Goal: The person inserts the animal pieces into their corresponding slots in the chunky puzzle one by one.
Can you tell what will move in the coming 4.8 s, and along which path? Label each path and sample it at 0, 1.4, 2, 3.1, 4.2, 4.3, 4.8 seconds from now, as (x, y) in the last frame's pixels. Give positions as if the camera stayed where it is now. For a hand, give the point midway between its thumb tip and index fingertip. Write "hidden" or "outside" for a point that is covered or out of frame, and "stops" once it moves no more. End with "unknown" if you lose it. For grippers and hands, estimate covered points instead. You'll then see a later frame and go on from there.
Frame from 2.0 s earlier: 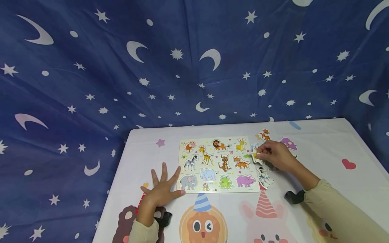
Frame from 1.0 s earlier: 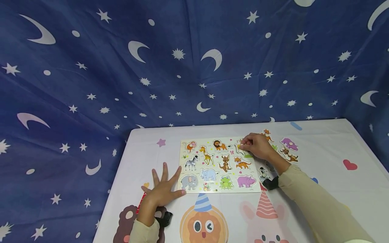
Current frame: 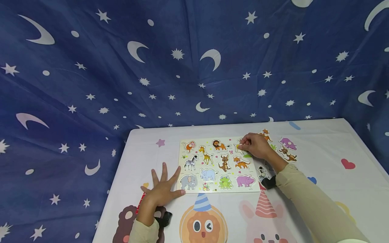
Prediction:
zebra puzzle piece: (264, 175) (264, 175) (264, 175) (265, 178) (265, 177) (265, 176) (245, 171)
right hand: (240, 146) (259, 153) (264, 170) (262, 176) (263, 176) (262, 175) (244, 168)

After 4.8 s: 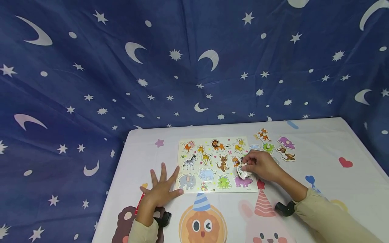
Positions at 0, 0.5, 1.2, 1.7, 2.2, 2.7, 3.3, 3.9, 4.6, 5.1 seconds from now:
zebra puzzle piece: (243, 171) (218, 170) (198, 167) (190, 165) stops
right hand: (242, 167) (217, 166) (198, 163) (189, 161) (189, 161) (188, 161) (189, 161) (208, 150) (261, 143) (286, 147)

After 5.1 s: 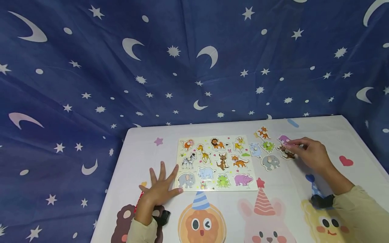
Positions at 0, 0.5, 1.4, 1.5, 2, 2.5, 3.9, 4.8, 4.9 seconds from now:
brown kangaroo puzzle piece: (286, 152) (285, 151) (284, 156) (280, 156) (257, 157) (237, 160) (222, 163) stops
right hand: (286, 145) (287, 150) (285, 155) (282, 155) (259, 157) (239, 157) (222, 161) stops

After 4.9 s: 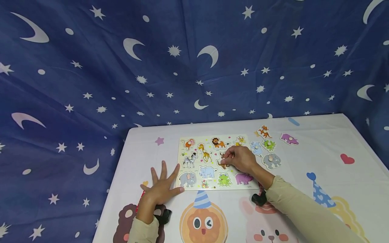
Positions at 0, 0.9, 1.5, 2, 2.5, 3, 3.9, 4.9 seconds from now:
orange tiger puzzle piece: (264, 132) (264, 132) (264, 132) (264, 131) (264, 131) (262, 132) (252, 150) (239, 160)
right hand: (223, 161) (236, 153) (267, 136) (263, 131) (264, 133) (263, 132) (253, 152) (240, 161)

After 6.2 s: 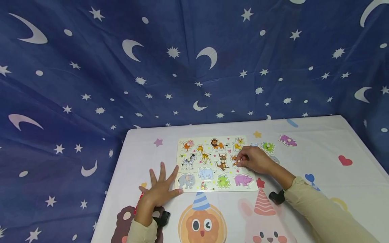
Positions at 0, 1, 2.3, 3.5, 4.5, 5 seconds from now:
gray elephant puzzle piece: (274, 160) (274, 160) (274, 160) (270, 164) (253, 165) (224, 170)
right hand: (237, 164) (246, 154) (269, 157) (269, 164) (251, 164) (224, 169)

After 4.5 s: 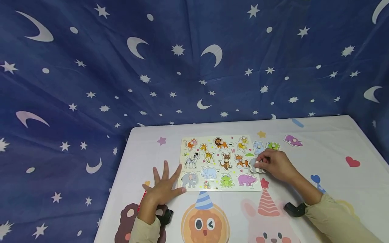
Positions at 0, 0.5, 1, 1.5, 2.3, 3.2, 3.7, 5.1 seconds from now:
gray elephant puzzle piece: (257, 165) (228, 169) (207, 176) (194, 178) (188, 181) stops
right hand: (255, 164) (227, 169) (206, 174) (194, 177) (186, 180) (187, 180) (196, 178) (253, 149)

